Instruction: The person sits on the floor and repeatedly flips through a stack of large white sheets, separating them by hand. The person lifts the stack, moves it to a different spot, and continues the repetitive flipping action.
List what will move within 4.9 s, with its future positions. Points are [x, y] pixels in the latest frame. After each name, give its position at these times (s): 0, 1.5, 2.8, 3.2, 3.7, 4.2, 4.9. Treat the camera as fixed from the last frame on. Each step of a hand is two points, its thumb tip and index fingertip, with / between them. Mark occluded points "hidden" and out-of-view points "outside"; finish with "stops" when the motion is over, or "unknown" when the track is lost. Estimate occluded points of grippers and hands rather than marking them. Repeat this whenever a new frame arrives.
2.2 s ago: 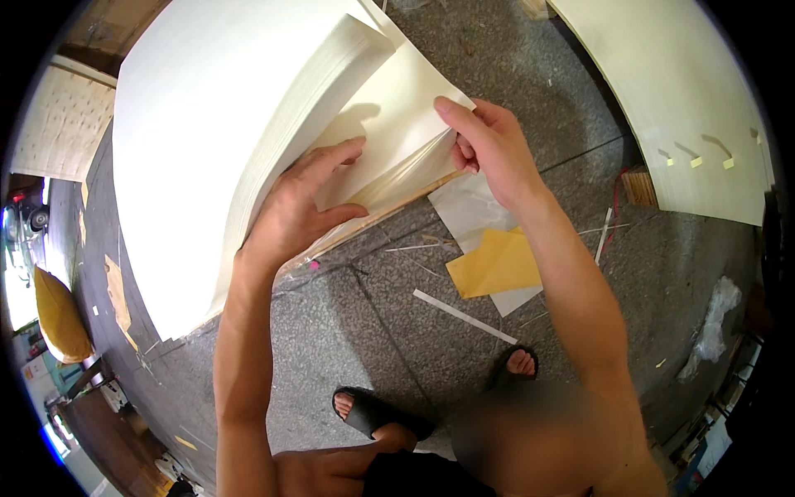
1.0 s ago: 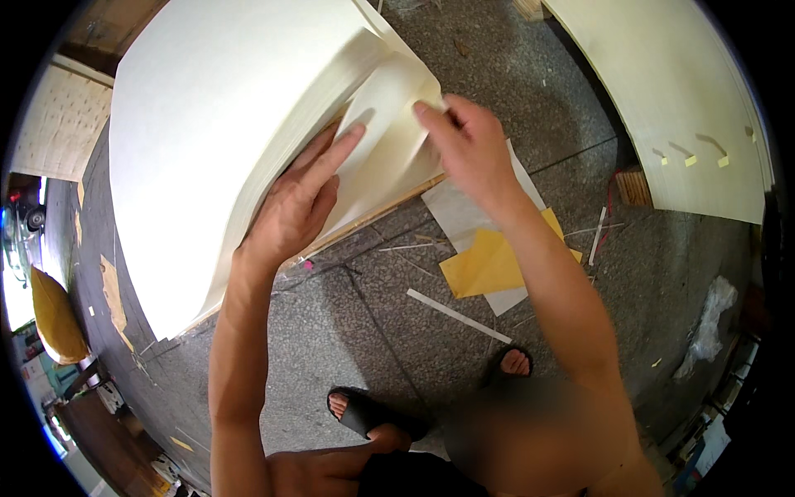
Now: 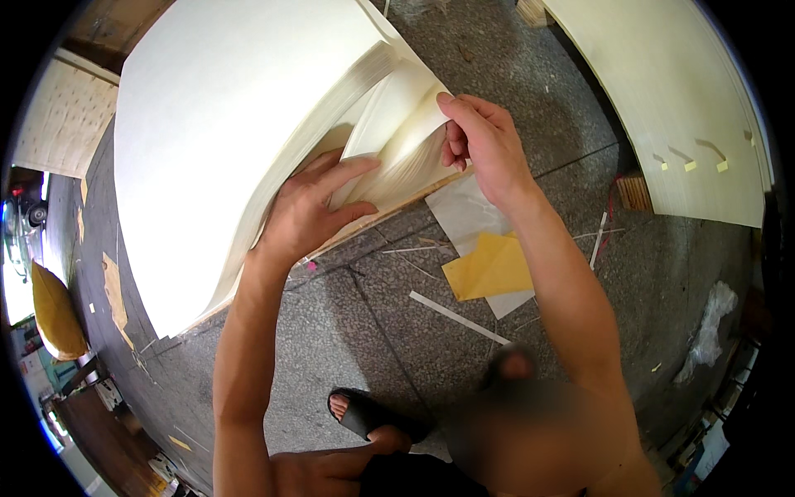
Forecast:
left hand: [370, 208]/[375, 161] [373, 214]/[386, 159] [362, 194]/[378, 153] [371, 209]/[383, 156] [370, 210]/[381, 160] [369, 196]/[386, 163] [373, 206]/[387, 164]

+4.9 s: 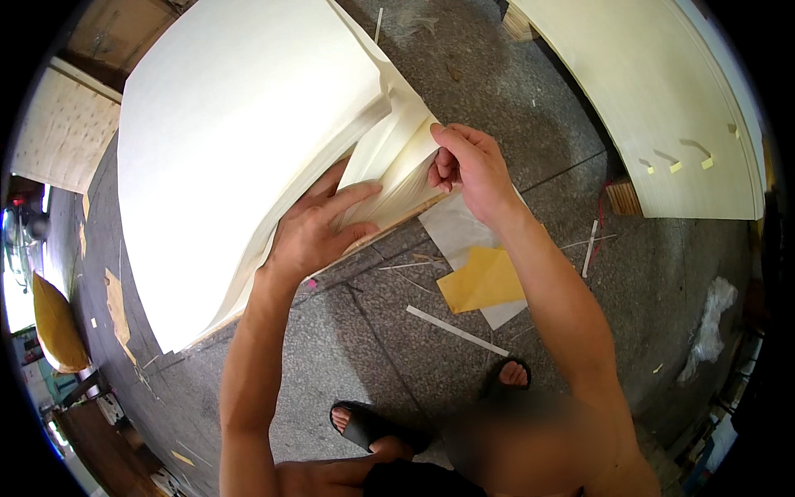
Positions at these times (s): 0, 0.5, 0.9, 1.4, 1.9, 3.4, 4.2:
left hand: [367, 225]/[378, 186] [353, 208]/[371, 177] [370, 232]/[378, 183] [366, 226]/[376, 185] [364, 221]/[377, 179] stops
right hand: [437, 127]/[447, 160] [426, 140]/[443, 169] [437, 128]/[445, 159] [436, 128]/[447, 158] [439, 131]/[449, 162] [437, 137]/[450, 168] [431, 143]/[445, 173]

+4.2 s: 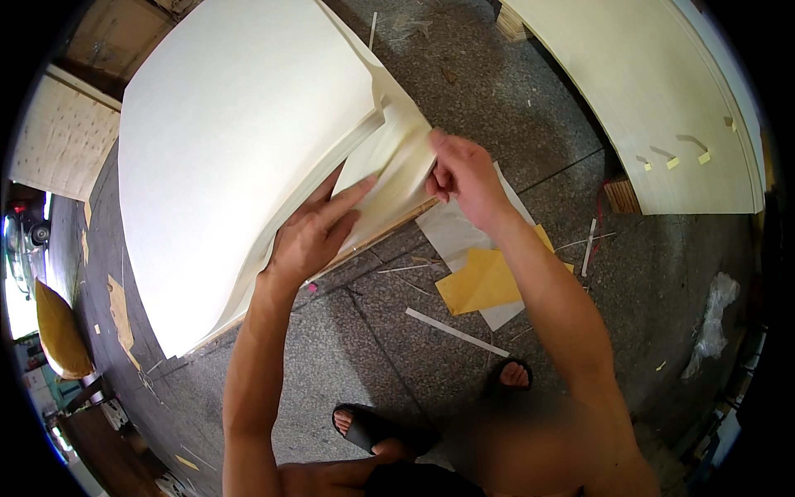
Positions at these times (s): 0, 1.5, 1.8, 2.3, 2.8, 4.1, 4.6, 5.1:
stack of large white sheets: [257, 153] [256, 154] [256, 153] [256, 153] [256, 156] [243, 139] [267, 142] [274, 130]
left hand: [357, 220]/[370, 181] [363, 224]/[374, 187] [361, 227]/[372, 190] [353, 209]/[373, 180] [367, 238]/[373, 191] [374, 281]/[359, 242] [366, 279]/[351, 236] [356, 205]/[351, 183]
right hand: [424, 147]/[440, 176] [431, 140]/[444, 173] [431, 135]/[442, 166] [427, 144]/[441, 174] [432, 136]/[444, 168] [337, 203]/[340, 190] [390, 176]/[388, 167] [420, 177]/[420, 166]

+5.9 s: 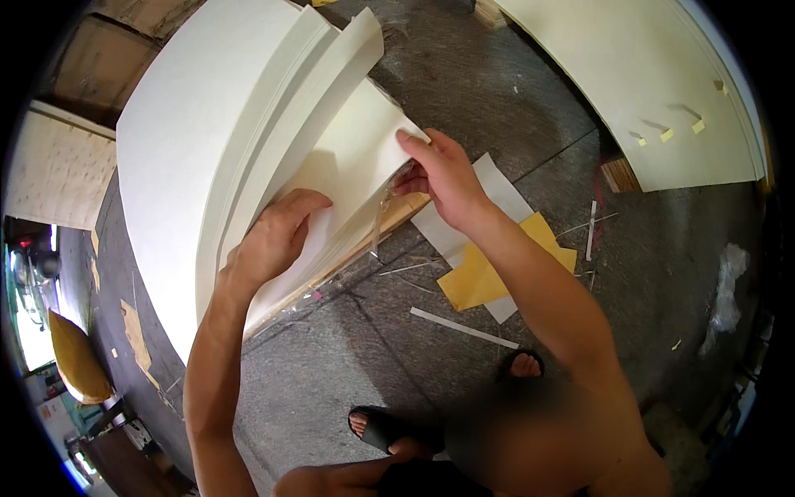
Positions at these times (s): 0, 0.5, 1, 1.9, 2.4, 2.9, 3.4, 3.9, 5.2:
left hand: [306, 220]/[324, 204] [327, 236]/[330, 195] [333, 252]/[334, 195] [334, 246]/[335, 208] [338, 244]/[344, 207] [341, 242]/[344, 204] [321, 219]/[341, 186] [346, 248]/[345, 208] [352, 247]/[354, 205]
right hand: [392, 138]/[401, 157] [395, 140]/[396, 161] [394, 140]/[409, 165] [400, 140]/[415, 170] [403, 136]/[410, 169] [402, 144]/[418, 174] [407, 153]/[424, 176] [414, 139]/[421, 171] [409, 139]/[420, 169]

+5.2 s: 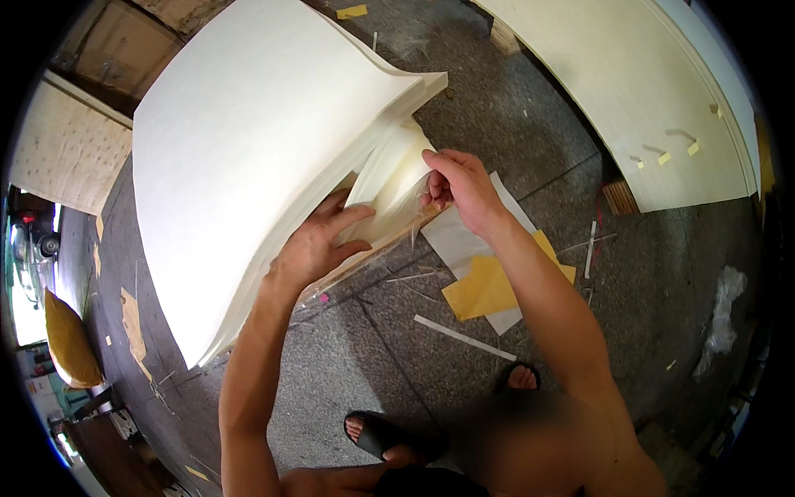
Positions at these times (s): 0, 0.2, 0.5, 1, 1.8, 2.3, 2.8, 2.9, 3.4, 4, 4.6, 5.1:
left hand: [366, 250]/[371, 210] [365, 248]/[371, 209] [353, 227]/[371, 198] [369, 249]/[371, 205] [370, 245]/[370, 207] [354, 226]/[369, 201] [364, 239]/[373, 206] [353, 220]/[371, 196] [367, 244]/[375, 205] stops

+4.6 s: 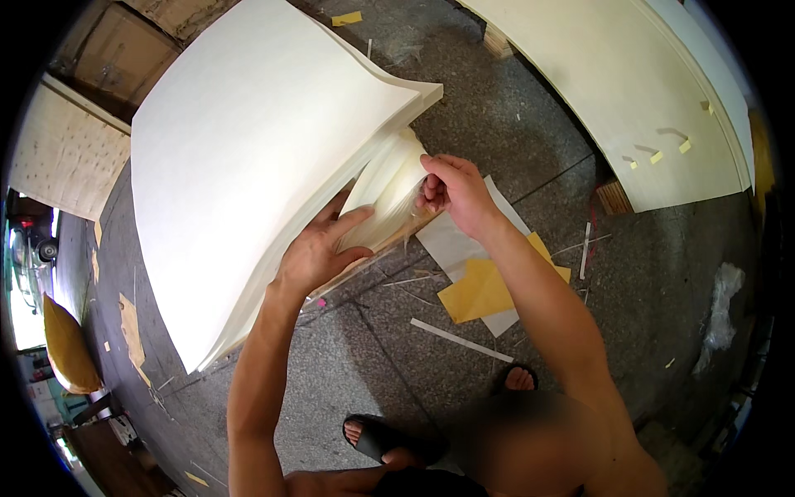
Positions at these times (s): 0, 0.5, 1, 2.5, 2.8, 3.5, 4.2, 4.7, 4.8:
left hand: [364, 250]/[369, 212] [365, 251]/[370, 210] [361, 244]/[369, 213] [363, 246]/[373, 210] [367, 250]/[372, 211] [366, 253]/[371, 212] [368, 252]/[373, 214] [359, 234]/[373, 205] [351, 227]/[370, 203]

